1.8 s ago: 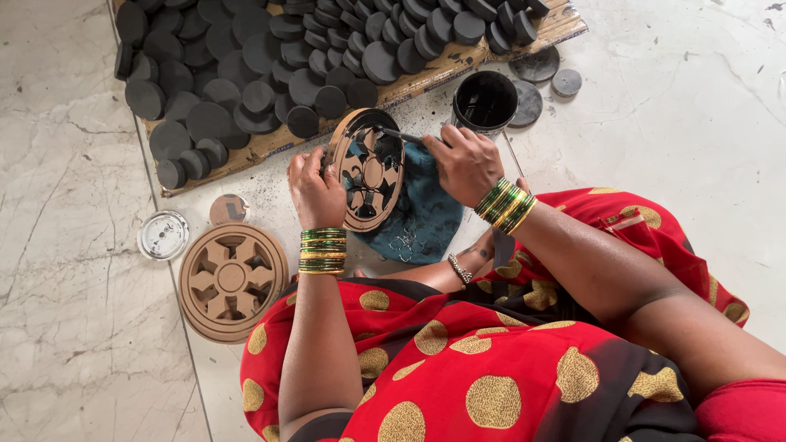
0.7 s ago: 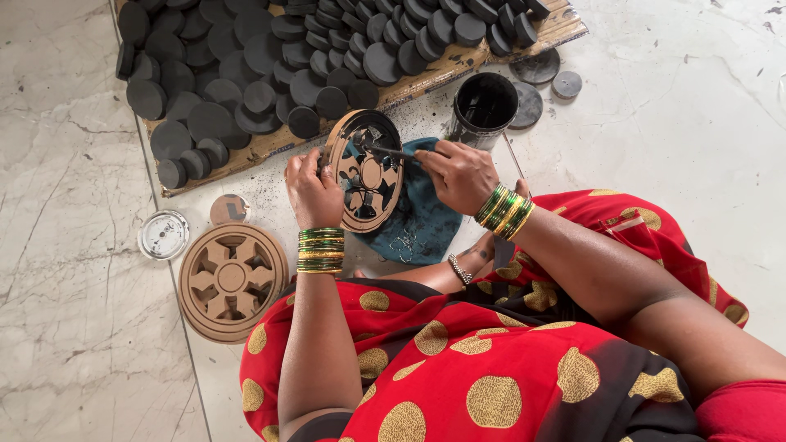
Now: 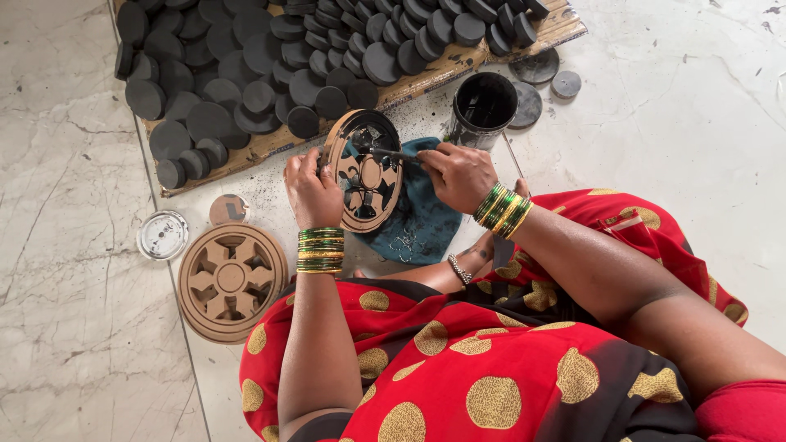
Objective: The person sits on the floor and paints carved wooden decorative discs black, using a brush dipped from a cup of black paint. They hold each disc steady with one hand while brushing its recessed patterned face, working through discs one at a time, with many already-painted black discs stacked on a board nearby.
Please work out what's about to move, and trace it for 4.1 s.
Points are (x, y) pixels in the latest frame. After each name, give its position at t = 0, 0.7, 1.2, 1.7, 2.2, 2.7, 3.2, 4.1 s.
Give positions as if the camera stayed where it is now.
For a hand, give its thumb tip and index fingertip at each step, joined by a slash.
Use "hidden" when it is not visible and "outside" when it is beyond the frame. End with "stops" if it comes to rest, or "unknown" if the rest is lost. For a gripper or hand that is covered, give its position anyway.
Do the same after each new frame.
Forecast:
black paintbrush: (399, 155) (394, 159) (402, 145) (403, 146) (385, 150) (388, 145) (404, 137) (401, 160)
right hand: (424, 167)/(420, 156) (422, 174)/(416, 159) (426, 157)/(423, 146) (423, 158)/(416, 146) (417, 168)/(411, 151) (419, 163)/(416, 146) (433, 146)/(431, 141) (422, 175)/(422, 167)

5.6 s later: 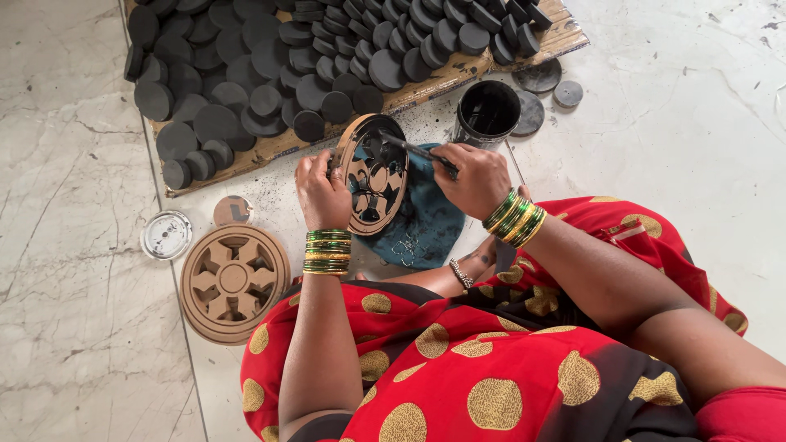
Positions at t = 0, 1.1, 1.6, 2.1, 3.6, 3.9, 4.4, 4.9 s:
black paintbrush: (418, 150) (416, 146) (430, 141) (488, 105) (522, 91) (542, 77) (410, 118) (410, 98)
left hand: (339, 171)/(329, 152) (341, 169)/(317, 139) (339, 169)/(315, 139) (334, 169)/(307, 141) (334, 165)/(310, 138) (330, 164)/(305, 138) (324, 165)/(296, 138) (318, 162)/(292, 138)
right hand: (436, 164)/(434, 152) (434, 158)/(430, 148) (445, 149)/(446, 142) (493, 110)/(506, 109) (546, 61)/(540, 69) (598, 56)/(587, 61) (455, 93)/(445, 102) (452, 83)/(444, 89)

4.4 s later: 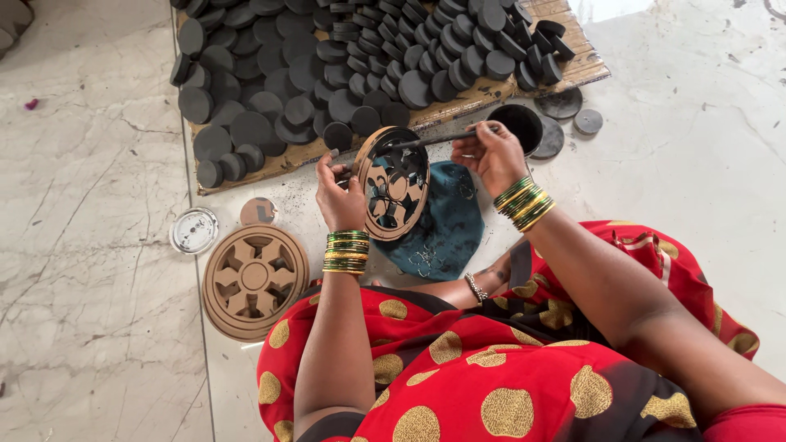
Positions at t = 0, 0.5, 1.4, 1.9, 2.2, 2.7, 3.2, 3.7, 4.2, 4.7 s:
black paintbrush: (438, 139) (440, 121) (415, 151) (437, 132) (387, 176) (392, 181) (393, 170) (386, 164) (388, 159) (408, 151)
left hand: (354, 177)/(331, 151) (349, 174)/(327, 151) (342, 178)/(323, 155) (341, 178)/(319, 155) (339, 175)/(310, 159) (341, 172)/(311, 155) stops
right hand: (482, 119)/(472, 126) (480, 109)/(472, 114) (432, 147)/(430, 141) (452, 130)/(449, 128) (421, 179)/(418, 175) (425, 181)/(421, 178) (429, 170)/(428, 169) (419, 159)/(419, 160) (411, 150)/(413, 150) (427, 139)/(429, 139)

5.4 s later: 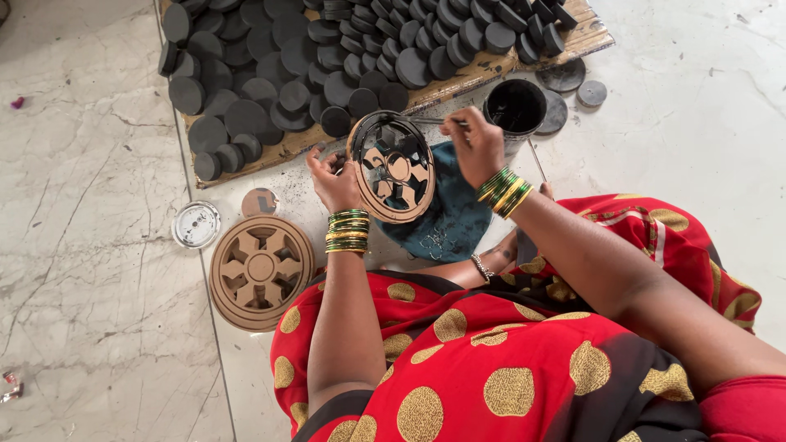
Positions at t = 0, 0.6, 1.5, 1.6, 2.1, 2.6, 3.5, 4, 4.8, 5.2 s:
partly painted carved wooden disc: (392, 167) (380, 172) stops
black paintbrush: (429, 120) (437, 141) (441, 163) (436, 164) (431, 180) (436, 180) (438, 168) (437, 156) (440, 185) (439, 189)
left hand: (350, 159)/(320, 143) (340, 165)/(301, 156) (337, 164)/(300, 155) (336, 162)/(296, 149) (332, 168)/(295, 157) stops
right hand: (447, 120)/(450, 119) (459, 151)/(457, 143) (466, 173)/(461, 168) (458, 174)/(454, 168) (458, 185)/(454, 181) (463, 181)/(459, 178) (463, 173)/(452, 164) (463, 154)/(458, 155) (461, 174)/(458, 173) (458, 181)/(456, 181)

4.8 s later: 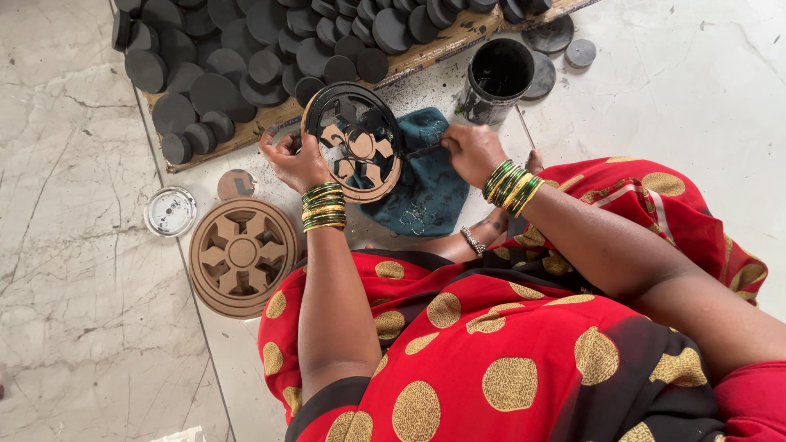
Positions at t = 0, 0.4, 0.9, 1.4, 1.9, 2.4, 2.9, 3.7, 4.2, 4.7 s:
right hand: (446, 138)/(443, 137) (442, 145)/(441, 145) (440, 154)/(437, 148) (441, 147)/(439, 145) (442, 144)/(440, 141) (441, 144)/(438, 141) (436, 156)/(435, 153) (442, 144)/(440, 142) (440, 149)/(440, 149) (443, 145)/(438, 141)

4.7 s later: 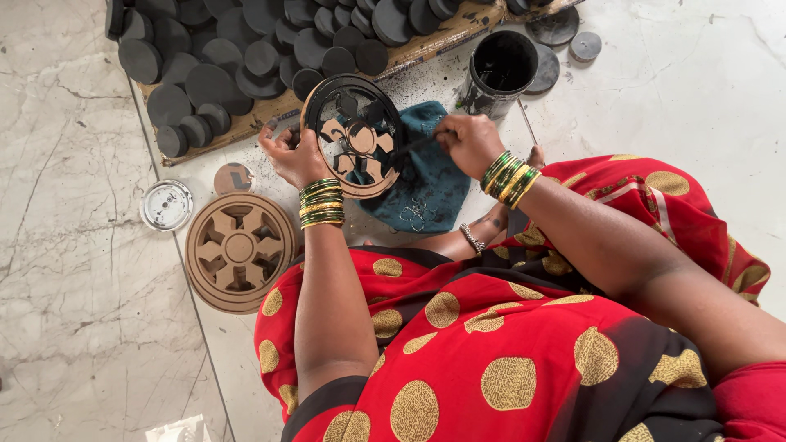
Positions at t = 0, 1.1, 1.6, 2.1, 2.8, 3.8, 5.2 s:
black paintbrush: (418, 144) (416, 161) (412, 164) (414, 159) (419, 155) (415, 154) (422, 144)
right hand: (441, 136)/(436, 132) (437, 153)/(432, 151) (433, 158)/(428, 154) (435, 153)/(430, 149) (440, 148)/(433, 146) (435, 156)/(431, 154) (444, 136)/(441, 135)

